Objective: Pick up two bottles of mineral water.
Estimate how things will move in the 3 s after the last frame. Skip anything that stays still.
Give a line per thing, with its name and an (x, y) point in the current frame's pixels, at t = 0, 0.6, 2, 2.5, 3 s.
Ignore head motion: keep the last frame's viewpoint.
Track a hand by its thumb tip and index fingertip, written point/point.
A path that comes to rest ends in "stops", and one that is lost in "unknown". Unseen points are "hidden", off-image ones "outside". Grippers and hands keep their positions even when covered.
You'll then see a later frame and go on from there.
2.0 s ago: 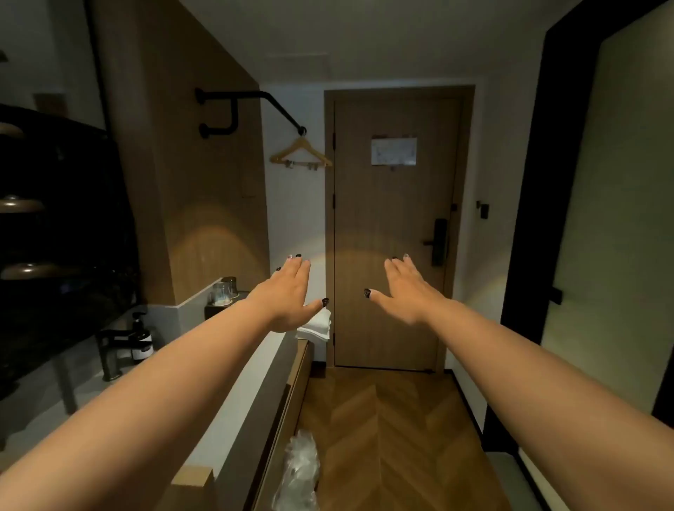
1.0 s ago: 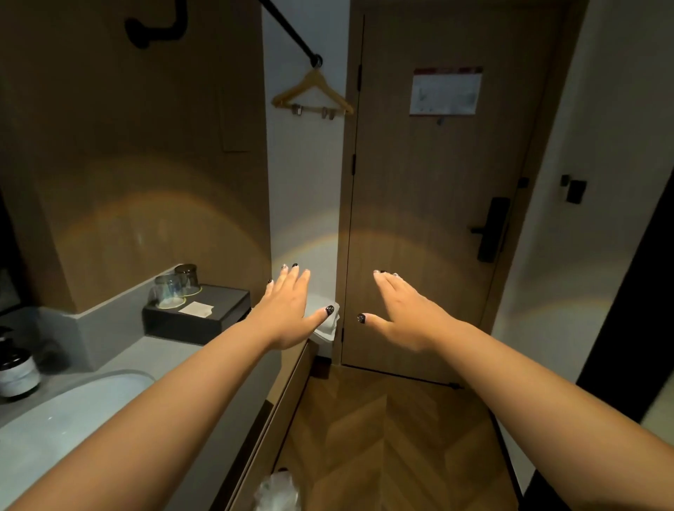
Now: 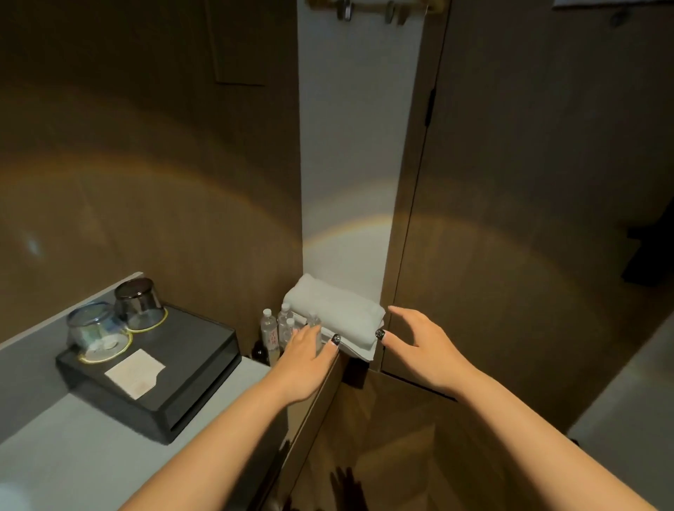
clear water bottle with white label: (291, 332) hidden (293, 319) (287, 316) (288, 295)
left hand: (336, 339)/(320, 319) (320, 284)/(318, 289) (297, 317)/(291, 318) (289, 311)/(286, 314) (278, 278)/(280, 277)
right hand: (380, 330)/(388, 300) (359, 283)/(358, 272) (326, 298)/(322, 294) (323, 297)/(318, 295) (293, 310)/(290, 303)

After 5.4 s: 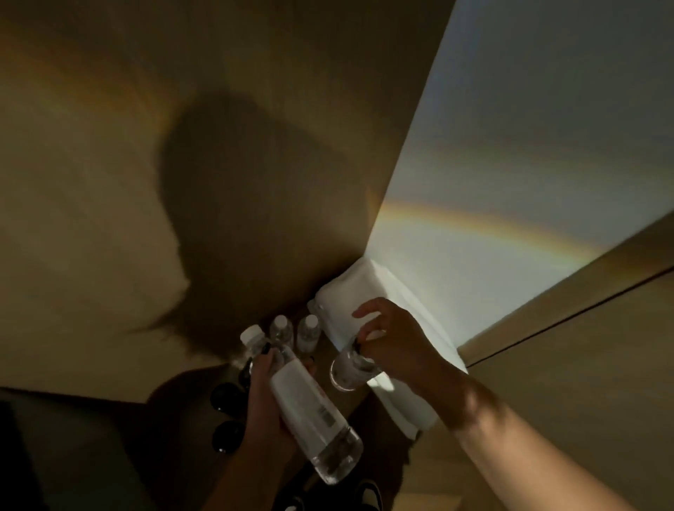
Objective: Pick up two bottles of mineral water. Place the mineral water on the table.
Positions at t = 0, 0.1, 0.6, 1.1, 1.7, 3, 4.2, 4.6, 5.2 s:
clear water bottle with white label: (306, 409) (311, 414) outside hidden hidden hidden hidden hidden hidden
clear water bottle with white label: (355, 365) (359, 360) (379, 463) hidden hidden hidden hidden hidden hidden
left hand: (272, 350)/(299, 356) (287, 346)/(306, 353) (280, 325)/(320, 352) (414, 381)/(464, 431) unknown
right hand: (361, 345)/(352, 315) (359, 339)/(344, 305) (351, 312)/(340, 265) outside/(646, 420) unknown

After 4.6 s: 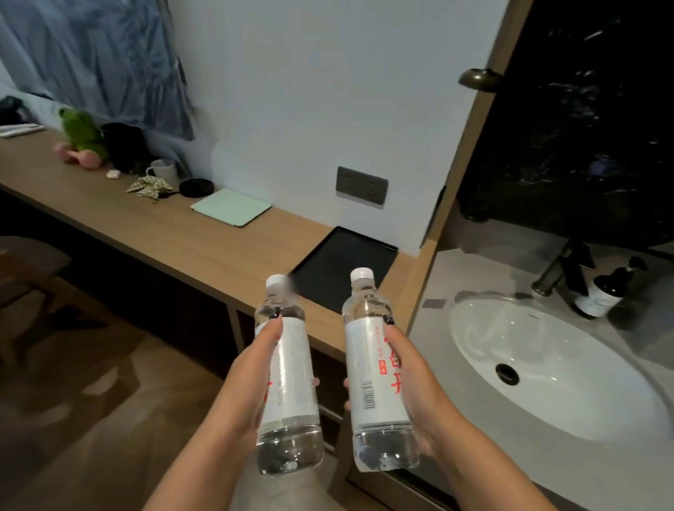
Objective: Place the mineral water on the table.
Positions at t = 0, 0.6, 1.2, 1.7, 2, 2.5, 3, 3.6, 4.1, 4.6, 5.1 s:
clear water bottle with white label: (284, 377) (229, 271) (225, 188) (244, 160) (266, 169) (274, 173) (247, 123) (247, 123) (247, 123) (265, 161) (267, 167)
clear water bottle with white label: (376, 371) (286, 250) (272, 195) (258, 176) (266, 185) (275, 180) (265, 151) (247, 142) (261, 150) (278, 171) (274, 169)
left hand: (285, 313)/(297, 328) (219, 246)/(228, 255) (239, 178)/(234, 188) (264, 169)/(263, 170) (281, 185)/(279, 177) (282, 195)/(283, 182) (274, 142)/(280, 143) (279, 157)/(281, 148) (276, 149)/(284, 141) (283, 172)/(290, 164) (283, 166)/(291, 158)
right hand: (377, 330)/(351, 354) (286, 228)/(277, 252) (281, 186)/(270, 206) (280, 177)/(266, 186) (286, 187)/(273, 193) (290, 179)/(282, 192) (267, 155)/(281, 162) (275, 132)/(282, 130) (285, 152)/(291, 150) (295, 174)/(301, 172) (289, 175)/(305, 167)

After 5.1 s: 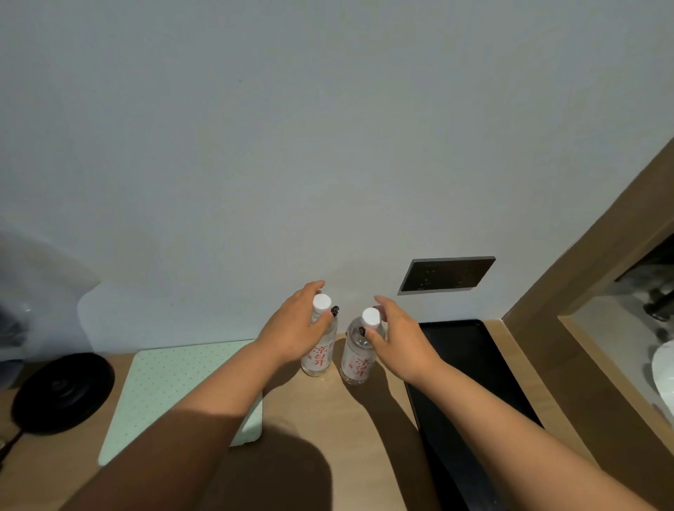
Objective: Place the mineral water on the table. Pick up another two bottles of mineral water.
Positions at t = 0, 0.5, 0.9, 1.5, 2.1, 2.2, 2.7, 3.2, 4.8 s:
clear water bottle with white label: (319, 337) (343, 376) (343, 376) hidden hidden hidden hidden hidden hidden
clear water bottle with white label: (360, 348) (397, 387) (397, 387) hidden hidden hidden hidden hidden hidden
left hand: (333, 310)/(324, 277) (425, 325)/(415, 284) (621, 442)/(599, 383) unknown
right hand: (366, 327)/(375, 292) (483, 361)/(499, 317) outside unknown

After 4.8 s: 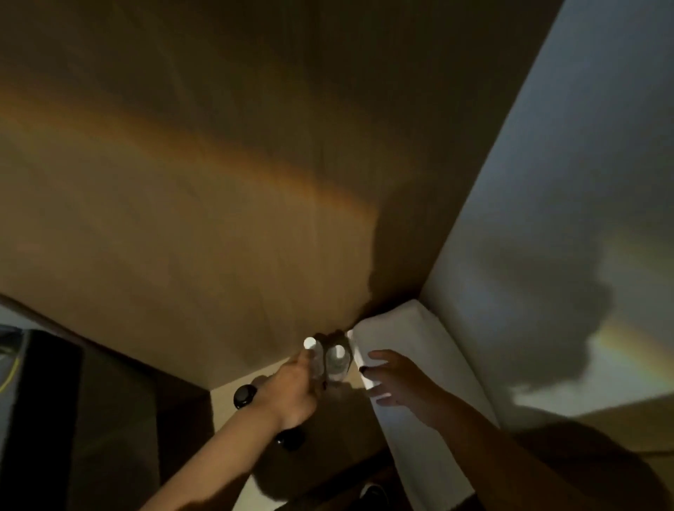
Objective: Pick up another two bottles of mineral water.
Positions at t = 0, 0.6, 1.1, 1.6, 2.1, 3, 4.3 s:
clear water bottle with white label: (337, 360) (336, 361) (342, 370) (354, 333) (330, 312) (241, 356) (275, 269)
clear water bottle with white label: (314, 355) (314, 355) (314, 355) (314, 355) (313, 355) (310, 355) (336, 186)
left hand: (318, 386)/(314, 360) (292, 364)/(281, 326) unknown
right hand: (361, 371)/(363, 356) (336, 333)/(345, 347) (340, 355)/(342, 354) (343, 314)/(353, 302) (313, 267)/(314, 254) (300, 352)/(306, 341) (340, 37)/(361, 37)

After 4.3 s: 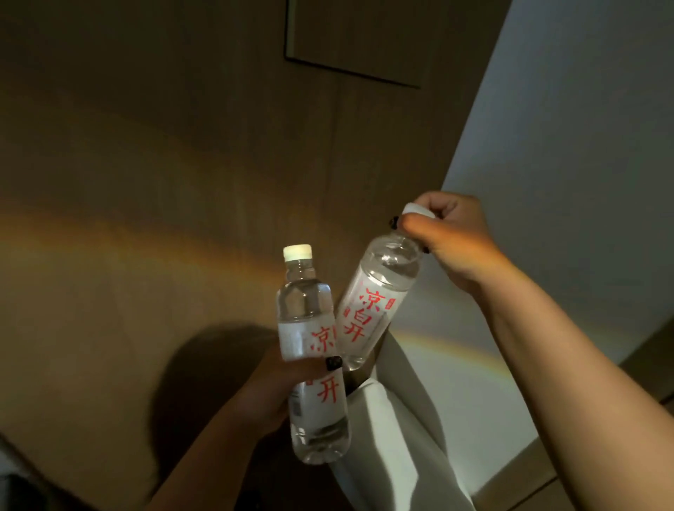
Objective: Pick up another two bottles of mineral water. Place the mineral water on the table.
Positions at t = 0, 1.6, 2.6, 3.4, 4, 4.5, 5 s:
clear water bottle with white label: (311, 356) outside hidden hidden hidden hidden hidden
clear water bottle with white label: (377, 292) outside hidden hidden hidden hidden hidden
left hand: (333, 377)/(336, 337) outside unknown
right hand: (390, 222)/(406, 226) outside unknown

